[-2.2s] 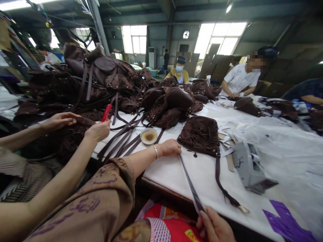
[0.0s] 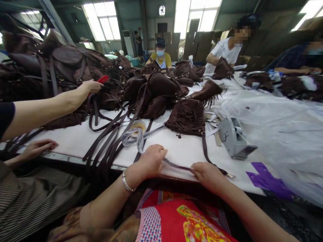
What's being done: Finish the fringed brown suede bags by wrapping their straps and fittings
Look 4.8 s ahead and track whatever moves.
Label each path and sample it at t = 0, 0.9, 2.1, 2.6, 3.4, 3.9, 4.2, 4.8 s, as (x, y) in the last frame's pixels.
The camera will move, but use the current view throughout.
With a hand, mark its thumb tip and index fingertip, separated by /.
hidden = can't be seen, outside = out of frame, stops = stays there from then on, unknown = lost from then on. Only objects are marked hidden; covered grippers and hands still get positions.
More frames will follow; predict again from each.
strap in clear plastic sleeve: (144, 143) (144, 143) (149, 136) (152, 140) (149, 143) (150, 141) (153, 140) (154, 138)
left hand: (166, 165)/(168, 157) (174, 160)/(172, 165) (183, 164)/(190, 163) (172, 167)/(174, 163) (189, 172)/(189, 171) (181, 166)/(182, 166) (186, 168)/(186, 167) (190, 165)/(185, 164)
right hand: (192, 170)/(194, 177) (207, 158)/(205, 160) (198, 152)/(195, 161) (211, 150)/(211, 154) (194, 159)/(192, 160) (192, 163)/(187, 168) (190, 160)/(187, 163) (194, 163)/(191, 165)

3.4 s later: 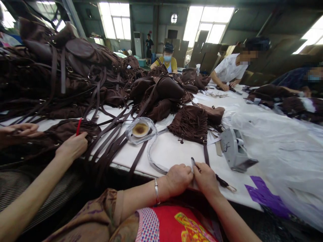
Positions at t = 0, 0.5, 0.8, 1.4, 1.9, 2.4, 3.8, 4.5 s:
strap in clear plastic sleeve: (151, 145) (152, 142) (155, 142) (156, 140) (156, 138) (159, 136) (156, 133) (154, 136)
left hand: (189, 179)/(189, 177) (181, 172)/(182, 171) (186, 174)/(186, 173) (190, 171)/(185, 170) (185, 170)/(186, 169) (189, 170)/(187, 169) (184, 168)/(184, 167) (188, 170)/(188, 168)
right hand: (195, 166)/(192, 167) (193, 170)/(187, 174) (191, 166)/(187, 169) (194, 170)/(191, 171) (193, 170)/(188, 172) (193, 163)/(193, 169) (192, 162)/(192, 166) (192, 161)/(195, 165)

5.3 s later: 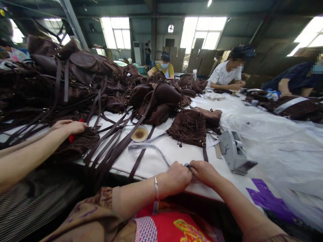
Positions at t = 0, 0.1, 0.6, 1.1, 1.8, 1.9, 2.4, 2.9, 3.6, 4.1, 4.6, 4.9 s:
strap in clear plastic sleeve: (153, 148) (152, 152) (148, 159) (149, 165) (156, 168) (155, 169) (188, 168) (187, 168) (186, 172) (182, 166) (172, 157) (170, 155)
left hand: (187, 178)/(188, 176) (184, 175)/(184, 175) (185, 174)/(186, 173) (189, 177)/(189, 175) (186, 177)/(187, 177) (184, 176)/(184, 177) (184, 178)/(184, 177) (187, 178)/(185, 176) (184, 180)/(180, 175) (179, 173)/(177, 169) (169, 164)/(171, 163) (166, 161)/(166, 158)
right hand: (192, 167)/(193, 171) (192, 168)/(192, 171) (192, 166)/(193, 169) (192, 165)/(195, 168) (193, 166)/(194, 169) (192, 167)/(193, 170) (191, 167)/(194, 169) (192, 166)/(193, 168) (190, 168)/(191, 170) (185, 163)/(186, 164) (177, 156)/(179, 156) (171, 151)/(172, 150)

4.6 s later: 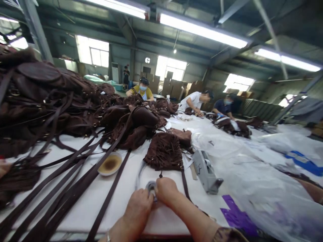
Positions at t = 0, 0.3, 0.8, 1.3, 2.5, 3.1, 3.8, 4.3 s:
fringed brown suede bag: (165, 151) (165, 151) (165, 150) (166, 153) (166, 153) (168, 156) (169, 158) (166, 159)
strap in clear plastic sleeve: (151, 190) (148, 187) (148, 184) (158, 188) hidden (164, 180) (169, 184) (173, 187)
small cardboard strip: hidden hidden hidden hidden hidden (180, 192) (173, 193) (177, 195)
left hand: (148, 200)/(150, 199) (144, 196)/(143, 191) (145, 193)/(147, 187) (153, 196)/(154, 195) unknown
right hand: (157, 187)/(159, 187) (149, 183)/(151, 180) (151, 179)/(153, 179) (171, 210)/(165, 206) (191, 167)/(189, 168) (183, 196)/(180, 201) (171, 189)/(170, 196) (176, 197)/(172, 194)

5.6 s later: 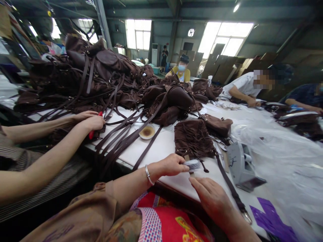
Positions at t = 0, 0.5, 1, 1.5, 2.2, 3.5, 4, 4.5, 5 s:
strap in clear plastic sleeve: (192, 165) (190, 169) (190, 176) (193, 181) (192, 183) (192, 178) (193, 166) stops
small cardboard strip: (188, 160) (188, 163) (193, 173) (196, 184) (194, 187) (193, 176) (191, 171) stops
left hand: (188, 170)/(182, 172) (187, 174)/(182, 175) (191, 186)/(186, 184) (191, 188)/(186, 186) (193, 189)/(188, 185) (192, 180)/(186, 184) (192, 173)/(190, 175) stops
right hand: (199, 188)/(188, 180) (198, 182)/(189, 178) (192, 173)/(191, 175) (194, 175)/(191, 176) (193, 179)/(196, 184) (197, 184)/(192, 175) (253, 177)/(254, 170) unknown

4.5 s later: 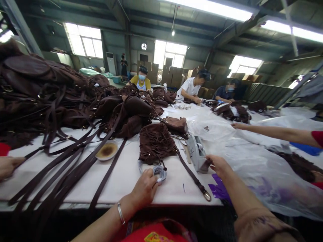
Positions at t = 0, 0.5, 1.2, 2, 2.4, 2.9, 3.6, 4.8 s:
strap in clear plastic sleeve: (159, 174) (159, 173) (160, 171) (160, 172) (159, 167) (158, 164) (159, 168) (131, 159)
small cardboard strip: (158, 178) (158, 178) (159, 177) (161, 180) (161, 173) (158, 169) (159, 168) (132, 165)
left hand: (158, 182)/(159, 183) (159, 181)/(160, 181) (158, 181)/(158, 182) (157, 185)/(157, 186) (157, 180)/(156, 180) (155, 173)/(156, 178) (152, 176)/(153, 183) (160, 188)/(161, 190)

